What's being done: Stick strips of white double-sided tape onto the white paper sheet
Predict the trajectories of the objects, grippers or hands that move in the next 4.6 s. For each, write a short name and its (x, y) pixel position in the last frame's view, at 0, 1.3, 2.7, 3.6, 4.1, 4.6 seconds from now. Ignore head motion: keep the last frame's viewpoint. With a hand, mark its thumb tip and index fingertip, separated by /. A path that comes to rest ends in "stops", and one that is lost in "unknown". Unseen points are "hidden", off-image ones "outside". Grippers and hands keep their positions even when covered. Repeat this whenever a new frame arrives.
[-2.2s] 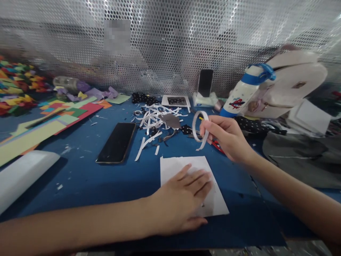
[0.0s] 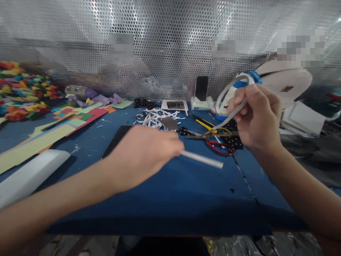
white double-sided tape roll: (234, 94) (236, 96) (170, 165) (169, 163) (168, 156) (169, 151)
white paper sheet: hidden (178, 148) (170, 170) stops
right hand: (246, 88)/(236, 106) (248, 87)/(237, 105) (171, 176)/(177, 174) (170, 173)/(176, 172) (167, 168)/(173, 166) (168, 164)/(170, 166)

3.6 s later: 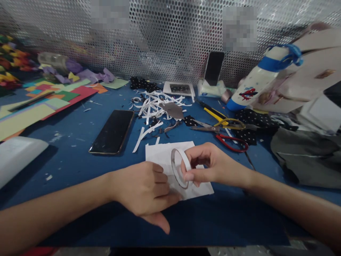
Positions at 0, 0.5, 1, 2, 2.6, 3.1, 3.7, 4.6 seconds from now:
white double-sided tape roll: (181, 168) (178, 157) (177, 148) (179, 140) (169, 160) (181, 135) (169, 152) (169, 155)
left hand: (172, 236)/(178, 198) (174, 235)/(178, 200) (173, 231)/(177, 199) (171, 230)/(176, 197) (171, 229)/(175, 196) (171, 222)/(177, 197) (171, 223)/(175, 197) (174, 221)/(180, 196)
right hand: (184, 187)/(189, 181) (177, 175)/(184, 170) (176, 166)/(179, 168) (181, 158)/(181, 163) (178, 176)/(180, 163) (182, 176)/(186, 155) (180, 184)/(181, 166) (179, 184)/(182, 169)

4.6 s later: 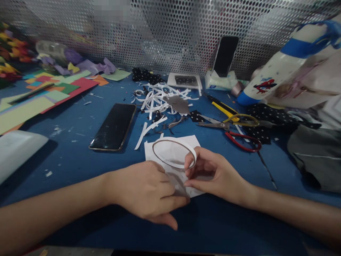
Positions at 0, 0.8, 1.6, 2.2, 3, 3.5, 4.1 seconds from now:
white double-sided tape roll: (174, 154) (169, 166) (173, 164) (170, 134) (165, 136) stops
left hand: (180, 230)/(186, 200) (179, 229)/(185, 200) (182, 221)/(186, 194) (179, 218)/(189, 196) (180, 217)/(187, 195) (180, 217)/(188, 196) (179, 204)/(182, 183)
right hand: (186, 188)/(189, 170) (185, 184)/(186, 174) (187, 177)/(191, 177) (172, 155)/(183, 154) (167, 154)/(176, 155) (167, 154)/(173, 156) (167, 155)/(173, 156)

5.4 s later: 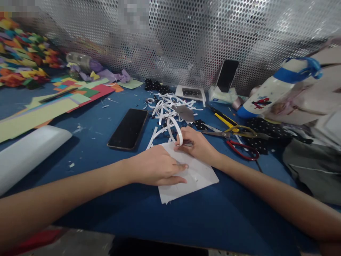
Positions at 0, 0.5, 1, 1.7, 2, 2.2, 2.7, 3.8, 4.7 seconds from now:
white double-sided tape roll: (175, 132) (185, 140) (187, 140) (186, 134) (185, 135) (186, 135) (186, 132) (186, 137) (182, 131)
white paper sheet: (183, 169) (189, 180) (189, 181) (189, 181) (189, 181) (189, 181) (189, 181) (184, 190) (182, 187)
scissors with red and yellow handles: (231, 137) (231, 137) (231, 137) (231, 137) (231, 137) (231, 137) (231, 137) (231, 137) (254, 155)
left hand: (186, 182)/(186, 169) (186, 198)/(190, 183) (187, 179)/(185, 171) (186, 181)/(189, 170) (187, 181)/(189, 170) (187, 181)/(189, 170) (186, 180)/(190, 170) (189, 165)/(207, 150) (185, 170)/(199, 133)
right hand: (175, 148)/(179, 148) (183, 157)/(187, 156) (184, 156)/(188, 157) (185, 151)/(186, 152) (184, 152)/(185, 152) (184, 152)/(185, 151) (185, 148)/(185, 147) (194, 158)/(187, 146) (250, 166)/(253, 159)

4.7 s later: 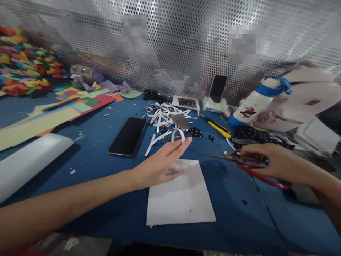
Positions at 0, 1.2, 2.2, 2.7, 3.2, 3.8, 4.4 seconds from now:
white double-sided tape roll: (178, 139) (177, 139) (182, 149) (179, 147) (201, 129) (186, 178) (183, 178)
scissors with red and yellow handles: (241, 159) (210, 158) (219, 148) stops
left hand: (181, 174)/(192, 140) (183, 174)/(191, 139) (182, 170)/(193, 143) (187, 179)/(191, 142) (187, 172)/(183, 134) outside/(172, 214) (178, 229)/(178, 218)
right hand: (238, 169)/(241, 163) (214, 179)/(213, 158) (179, 159)/(183, 166) (177, 164)/(177, 166) (193, 150)/(195, 146) (188, 200)/(188, 197) (187, 200)/(187, 198)

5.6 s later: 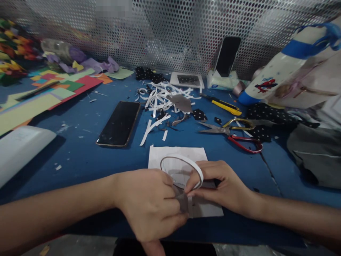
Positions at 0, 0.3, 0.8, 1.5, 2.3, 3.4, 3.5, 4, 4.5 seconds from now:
white double-sided tape roll: (182, 172) (181, 173) (179, 175) (181, 179) (182, 162) (183, 153) (183, 151) (181, 155) (187, 140)
left hand: (182, 237)/(180, 218) outside/(190, 218) outside/(189, 221) outside/(185, 223) outside/(189, 222) (184, 231)/(186, 200) (185, 230)/(186, 200) (182, 220)/(184, 192) (182, 206)/(182, 186)
right hand: (187, 197)/(188, 196) (186, 196)/(186, 195) (187, 198)/(186, 197) (193, 194)/(186, 192) (187, 177)/(187, 180) (186, 175)/(184, 174) (184, 174)/(183, 173) (183, 171)/(182, 172) (185, 160)/(185, 160)

